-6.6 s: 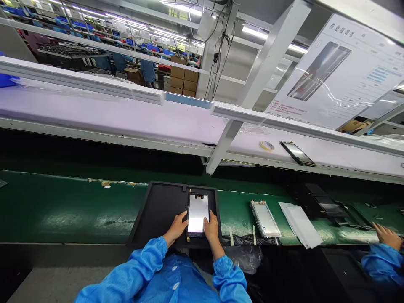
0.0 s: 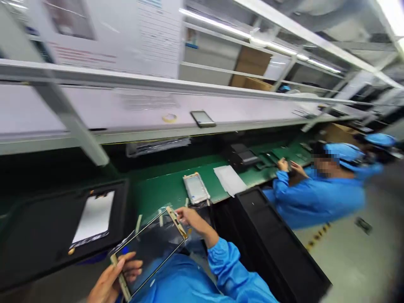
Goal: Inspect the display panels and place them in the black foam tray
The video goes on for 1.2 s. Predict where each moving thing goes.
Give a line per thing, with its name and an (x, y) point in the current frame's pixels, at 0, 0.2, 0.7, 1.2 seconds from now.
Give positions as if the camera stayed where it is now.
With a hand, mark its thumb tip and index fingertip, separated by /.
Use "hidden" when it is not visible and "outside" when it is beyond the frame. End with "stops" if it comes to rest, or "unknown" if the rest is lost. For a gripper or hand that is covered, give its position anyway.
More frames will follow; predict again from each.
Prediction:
clear touch glass with frame: (150, 251) (164, 247) (157, 258) (136, 261)
right hand: (181, 211)/(177, 216) (182, 220)/(180, 227) (170, 221)/(167, 237) (155, 218)/(156, 228)

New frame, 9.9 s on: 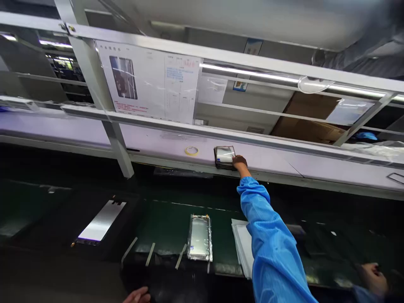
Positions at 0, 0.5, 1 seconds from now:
clear touch glass with frame: (225, 155) (221, 166) (195, 205)
right hand: (233, 158)/(233, 159) (227, 166)/(228, 166) (210, 226)/(208, 218)

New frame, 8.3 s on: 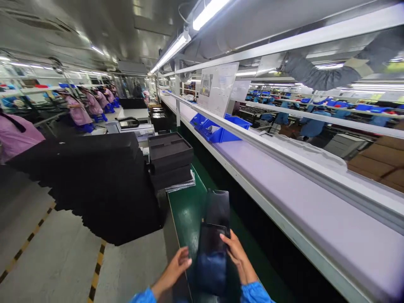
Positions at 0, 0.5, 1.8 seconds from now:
pair of dark display panels: (214, 242) outside hidden
left hand: (194, 259)/(193, 250) outside unknown
right hand: (221, 236)/(219, 228) (183, 301)/(178, 287) unknown

